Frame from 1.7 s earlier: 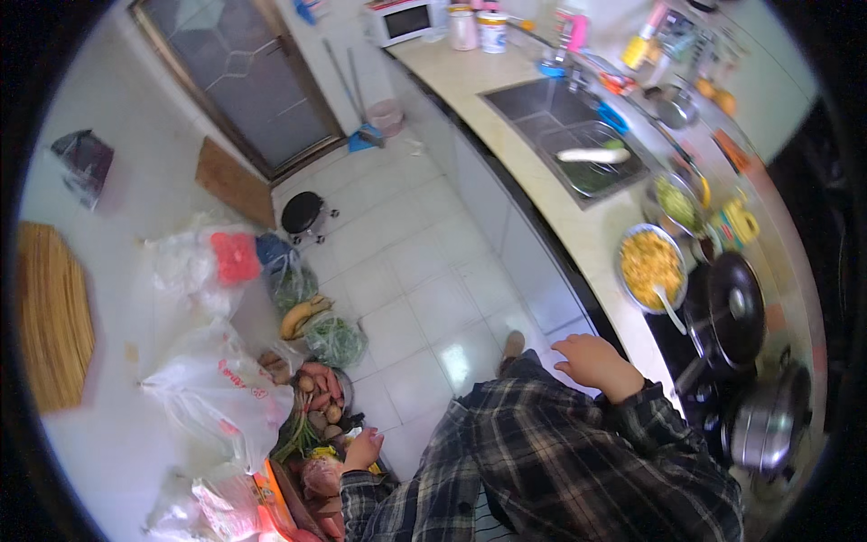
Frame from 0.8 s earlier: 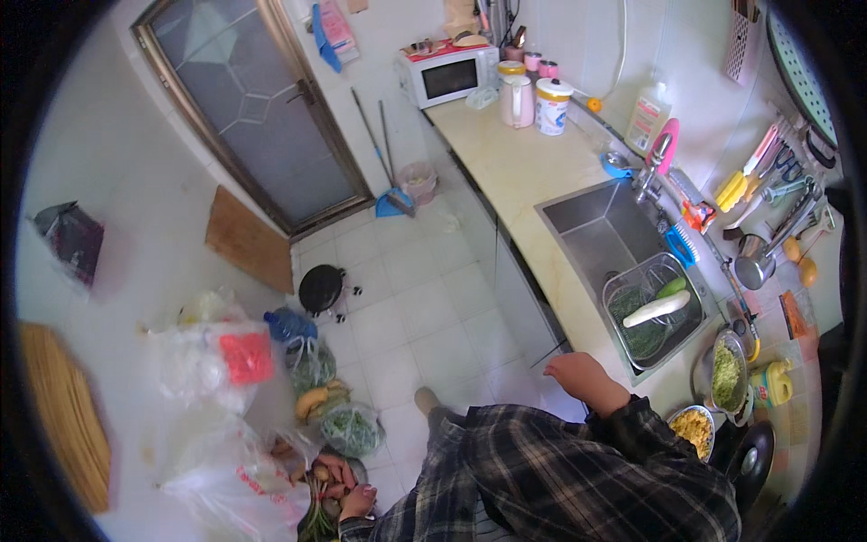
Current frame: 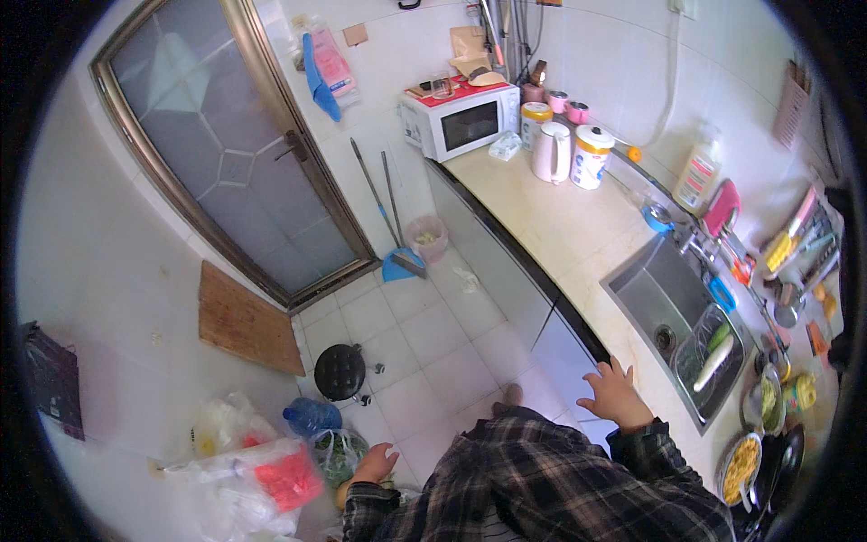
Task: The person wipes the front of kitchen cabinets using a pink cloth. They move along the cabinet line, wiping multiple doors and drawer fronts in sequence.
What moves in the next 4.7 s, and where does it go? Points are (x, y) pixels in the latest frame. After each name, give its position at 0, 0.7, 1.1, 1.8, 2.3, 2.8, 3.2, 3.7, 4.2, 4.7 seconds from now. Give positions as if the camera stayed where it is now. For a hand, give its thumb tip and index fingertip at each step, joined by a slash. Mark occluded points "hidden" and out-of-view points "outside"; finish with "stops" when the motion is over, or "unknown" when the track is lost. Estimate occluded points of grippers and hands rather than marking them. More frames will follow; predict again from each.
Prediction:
blue hand towel: (318, 81) (318, 81) (318, 81) (318, 81) (317, 70) (325, 67) (322, 68) (328, 66) (329, 78) (323, 74)
left hand: (397, 454)/(389, 445) (377, 420)/(374, 424) (321, 360)/(320, 364) (319, 117)/(310, 111) (324, 88)/(323, 85) (320, 74)/(331, 73) (323, 67)/(334, 65) (331, 77)/(330, 77) (324, 82)/(329, 84) (322, 95)/(316, 84)
right hand: (580, 403)/(587, 379) (496, 257)/(496, 249) (460, 217)/(463, 212) (415, 167)/(418, 165) (346, 88)/(349, 83) (326, 56)/(321, 59) (325, 58)/(322, 60) (332, 61)/(335, 55) (330, 87)/(325, 89) (322, 88)/(321, 88)

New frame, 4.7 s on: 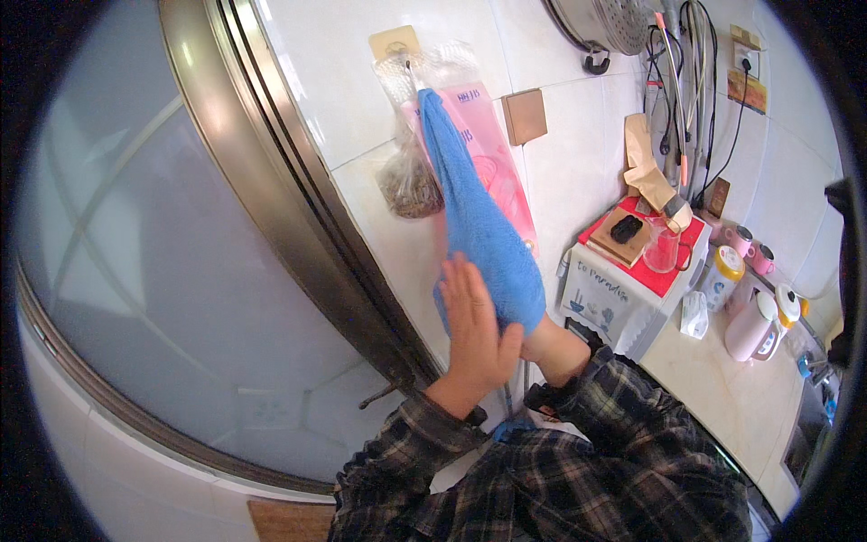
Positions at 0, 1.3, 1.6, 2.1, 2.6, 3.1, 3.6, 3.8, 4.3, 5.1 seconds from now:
blue hand towel: (481, 230) (455, 225) (468, 221) (473, 225) (457, 223) stops
left hand: (509, 313)/(473, 268) (522, 365)/(505, 303) (470, 401)/(476, 380) (425, 441)/(423, 430) (416, 454)/(414, 444) (417, 448)/(416, 439) (398, 441)/(398, 455) (406, 433)/(403, 447) (461, 455)/(461, 432) (591, 487)/(595, 464)
right hand: (490, 278)/(465, 262) (477, 273)/(460, 279) (497, 261)/(485, 258) (511, 250)/(490, 251) (598, 291)/(542, 289) (584, 324)/(570, 292) (579, 348)/(581, 382) (590, 366)/(587, 399) (623, 460)/(635, 433) outside

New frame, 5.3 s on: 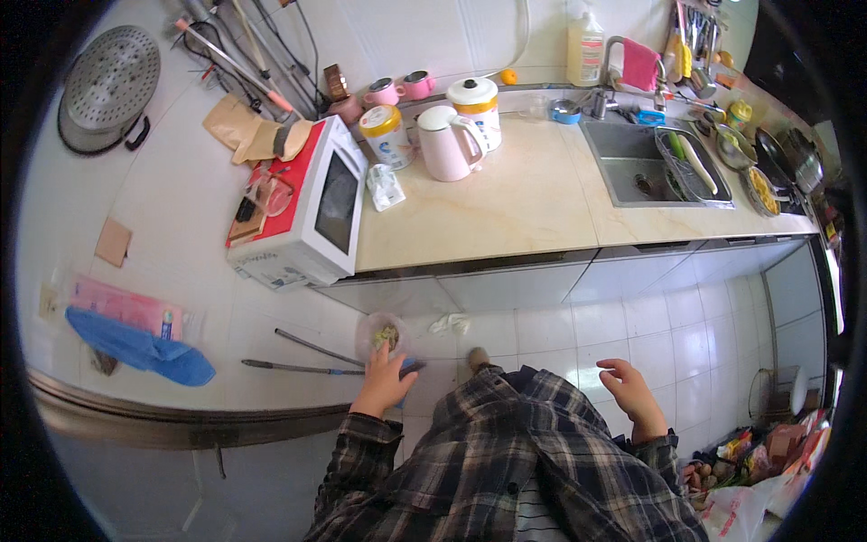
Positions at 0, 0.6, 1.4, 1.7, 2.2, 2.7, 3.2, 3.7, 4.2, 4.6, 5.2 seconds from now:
left hand: (415, 376)/(403, 356) (445, 292)/(438, 273) (473, 249)/(471, 232) (482, 250)/(480, 234) (490, 252)/(487, 239) (503, 252)/(501, 237) (506, 248)/(505, 235) unknown
right hand: (602, 376)/(601, 365) (626, 326)/(626, 319) (620, 374)/(627, 376) (620, 417)/(619, 425) (631, 387)/(628, 393) (614, 417)/(611, 424) (621, 401)/(617, 408) stops

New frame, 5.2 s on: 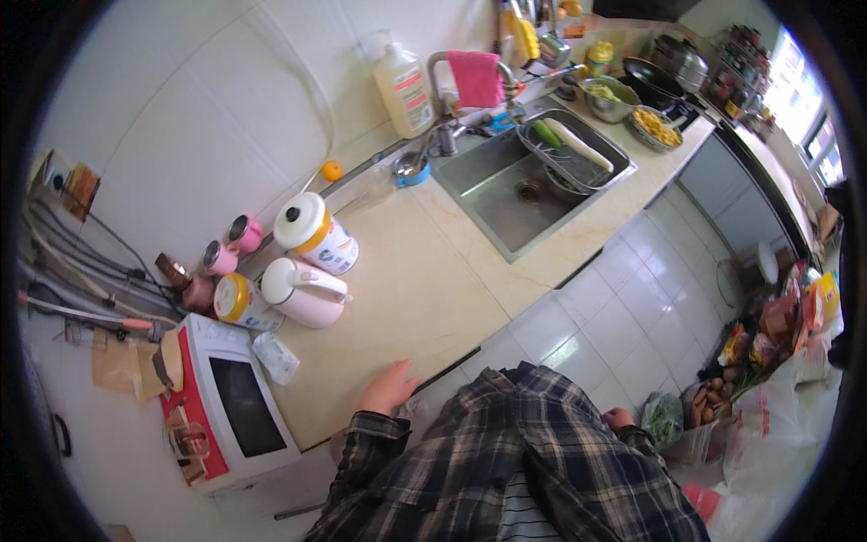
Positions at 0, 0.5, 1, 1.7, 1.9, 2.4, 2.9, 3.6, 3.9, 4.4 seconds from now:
pink cleaning cloth: (475, 79) (475, 79) (475, 79) (475, 79) (475, 79) (475, 79) (475, 79) (453, 87) (457, 84) (559, 114)
left hand: (418, 379)/(409, 363) (406, 388)/(396, 374) (399, 391)/(391, 378) (410, 359)/(409, 344) (443, 337)/(442, 322) (485, 279)/(482, 266) (453, 152)/(453, 128) (446, 60)/(449, 57) (448, 57)/(446, 54) (567, 78)/(574, 74)
right hand: (605, 413)/(606, 418) (602, 403)/(606, 406) (598, 400)/(600, 404) (593, 435)/(593, 439) (599, 458)/(597, 462) (629, 463)/(624, 467) (636, 458)/(633, 461) (632, 447)/(626, 453) (632, 444)/(628, 448) (625, 449)/(621, 453)

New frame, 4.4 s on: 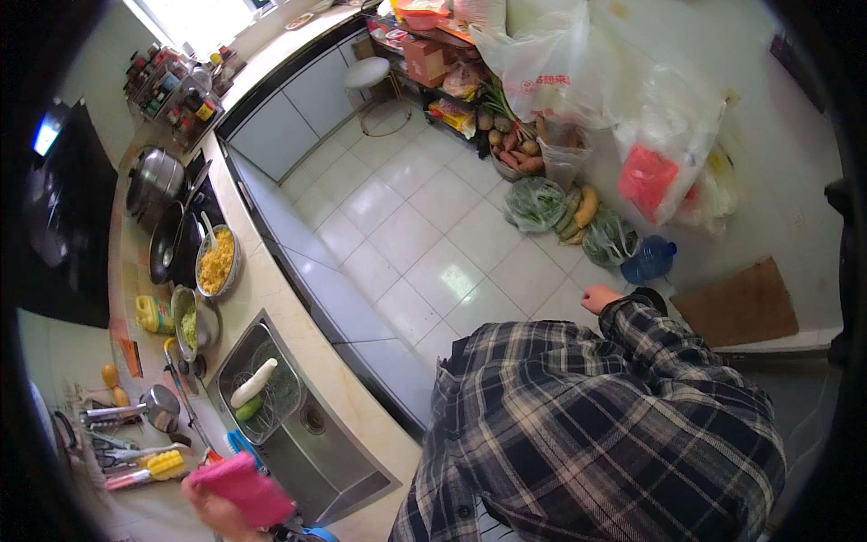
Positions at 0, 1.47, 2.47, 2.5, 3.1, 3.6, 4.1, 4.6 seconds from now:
pink cleaning cloth: (244, 491) (412, 278) (387, 293) (380, 310) (405, 317) (458, 301) (646, 316) (641, 296)
left hand: (202, 478)/(195, 470) (370, 319)/(364, 310) (335, 327)/(373, 304) (339, 324)/(378, 301) (360, 295)/(418, 273) (435, 255)/(486, 274) (431, 327)/(437, 328) (430, 343)/(436, 341)
right hand: (582, 302)/(585, 302) (376, 262)/(384, 259) (372, 272)/(367, 277) (365, 293)/(358, 297) (421, 354)/(379, 295) (465, 317)/(442, 270) (649, 321)/(640, 319) (659, 299)/(647, 284)

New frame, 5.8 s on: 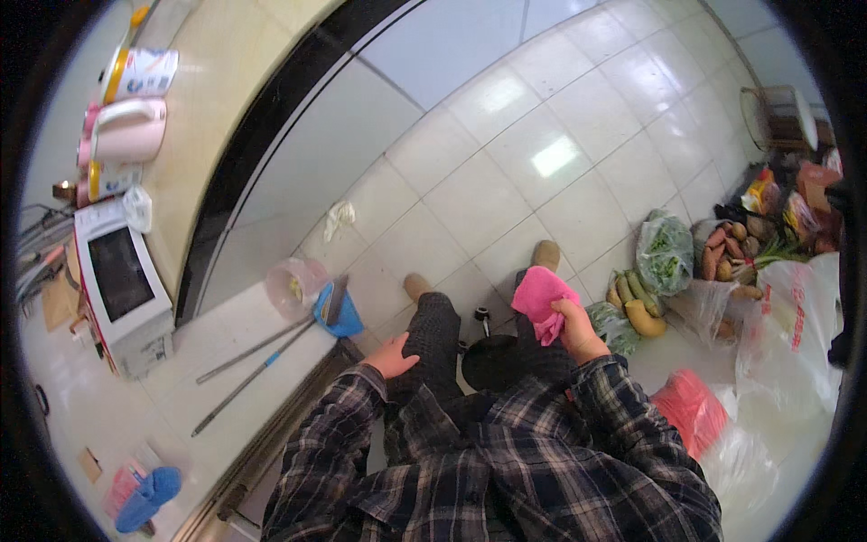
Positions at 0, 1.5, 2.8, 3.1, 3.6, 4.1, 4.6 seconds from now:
pink cleaning cloth: (543, 301) (496, 255) (568, 154) (595, 119) (605, 65) outside outside
left hand: (417, 358)/(407, 334) (424, 330)/(426, 325) (391, 303)/(384, 291) (393, 252)/(383, 241) (442, 164)/(429, 152) (453, 134)/(438, 121) (467, 126)/(455, 114)
right hand: (553, 300)/(541, 302) (506, 251)/(497, 242) (592, 144)/(577, 130) (617, 110)/(603, 97) (627, 51)/(608, 41) outside outside

